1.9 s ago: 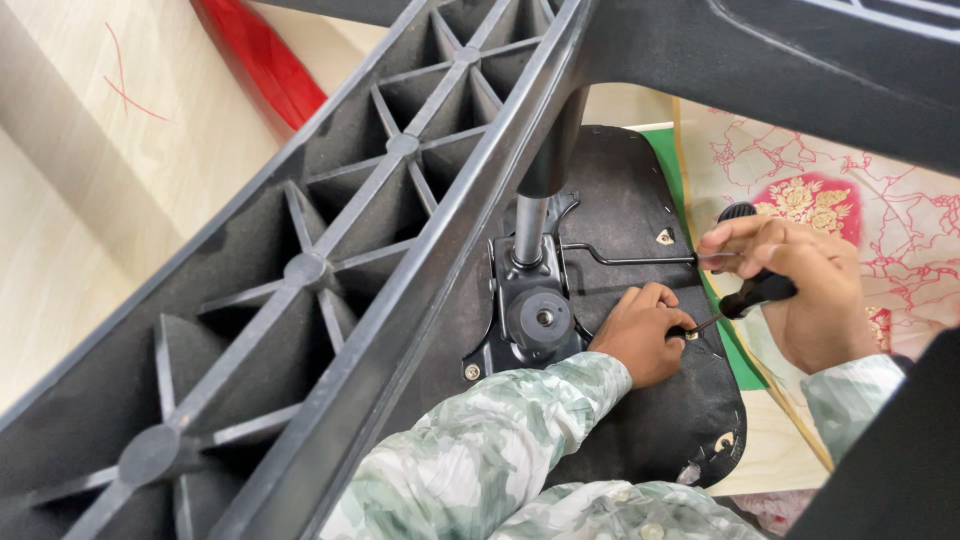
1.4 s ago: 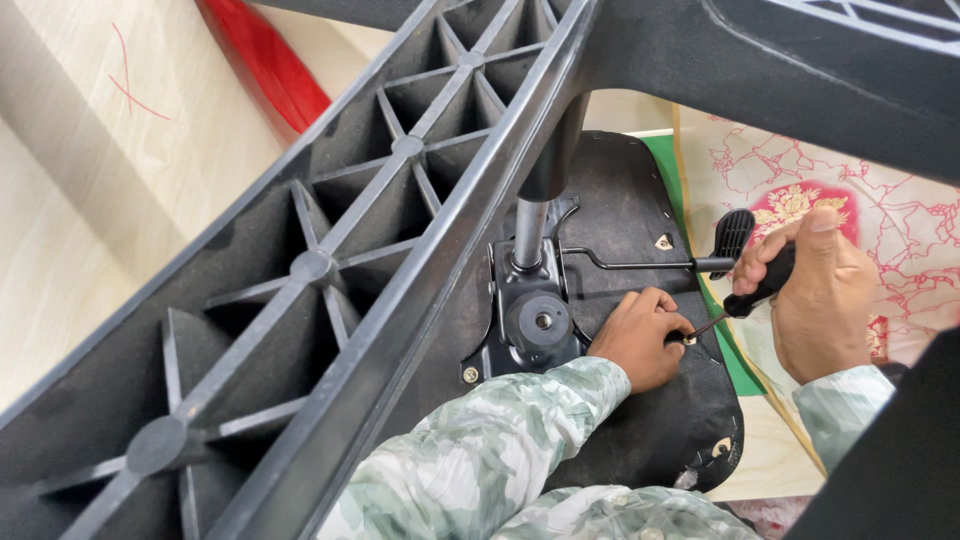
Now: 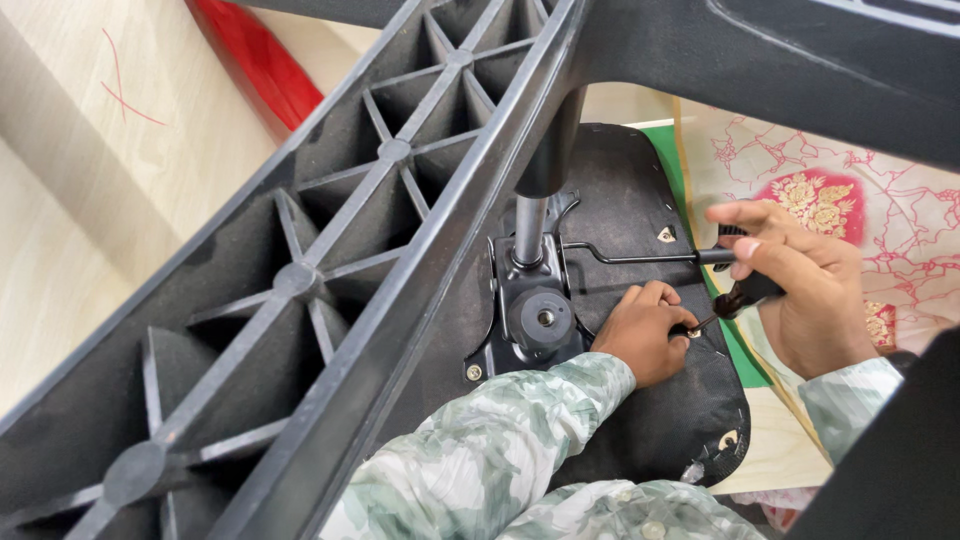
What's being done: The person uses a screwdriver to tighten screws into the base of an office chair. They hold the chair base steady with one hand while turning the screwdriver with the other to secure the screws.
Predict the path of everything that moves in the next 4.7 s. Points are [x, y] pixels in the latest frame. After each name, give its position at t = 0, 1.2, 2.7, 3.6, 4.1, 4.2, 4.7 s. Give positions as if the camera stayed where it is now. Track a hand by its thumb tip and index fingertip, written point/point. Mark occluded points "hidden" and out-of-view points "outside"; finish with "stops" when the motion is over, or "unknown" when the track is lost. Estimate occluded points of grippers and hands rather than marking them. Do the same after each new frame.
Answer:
right hand: [752, 248]/[740, 264] [773, 235]/[732, 242] [781, 233]/[745, 202] [784, 237]/[744, 240] [831, 215]/[775, 269] [806, 230]/[772, 265] [790, 252]/[765, 256]

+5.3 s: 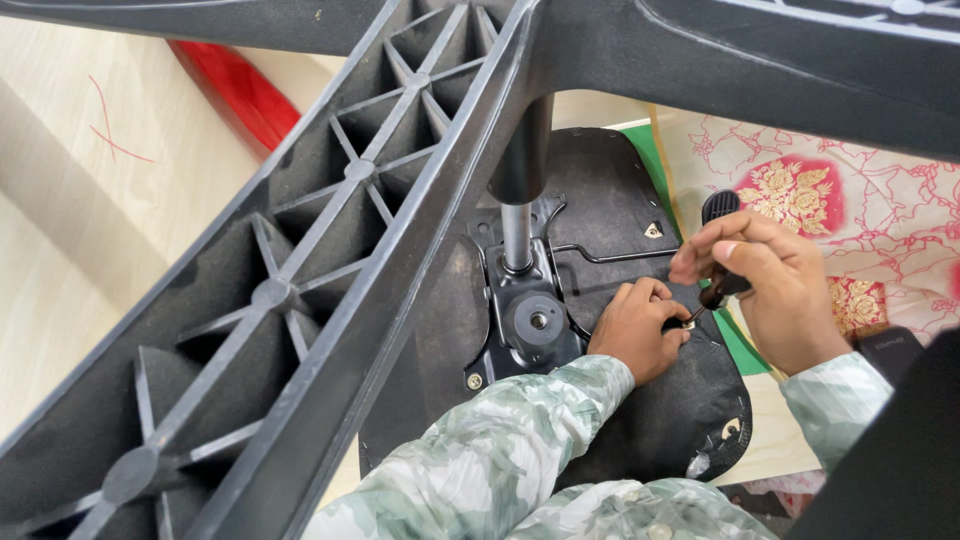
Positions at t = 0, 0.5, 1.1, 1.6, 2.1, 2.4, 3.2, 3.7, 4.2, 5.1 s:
black-handled screwdriver: [718, 289] [741, 282] [746, 281] [748, 283] [738, 290] [736, 291] [736, 290] [736, 290] [740, 289] [745, 289]
right hand: [729, 251]/[699, 245] [781, 232]/[727, 232] [795, 223]/[730, 204] [795, 234]/[726, 216] [779, 226]/[762, 266] [774, 230]/[757, 267] [774, 231]/[756, 266] [777, 229]/[757, 266] [780, 229]/[761, 268] [800, 214]/[769, 260]

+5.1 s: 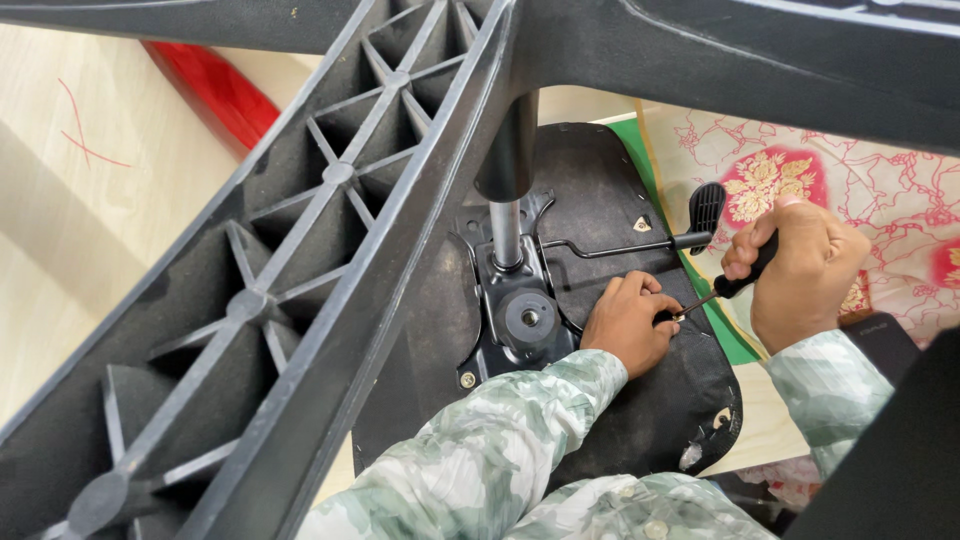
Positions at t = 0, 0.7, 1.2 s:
right hand: [789, 202]/[759, 250] [777, 233]/[725, 217] [781, 236]/[730, 199]

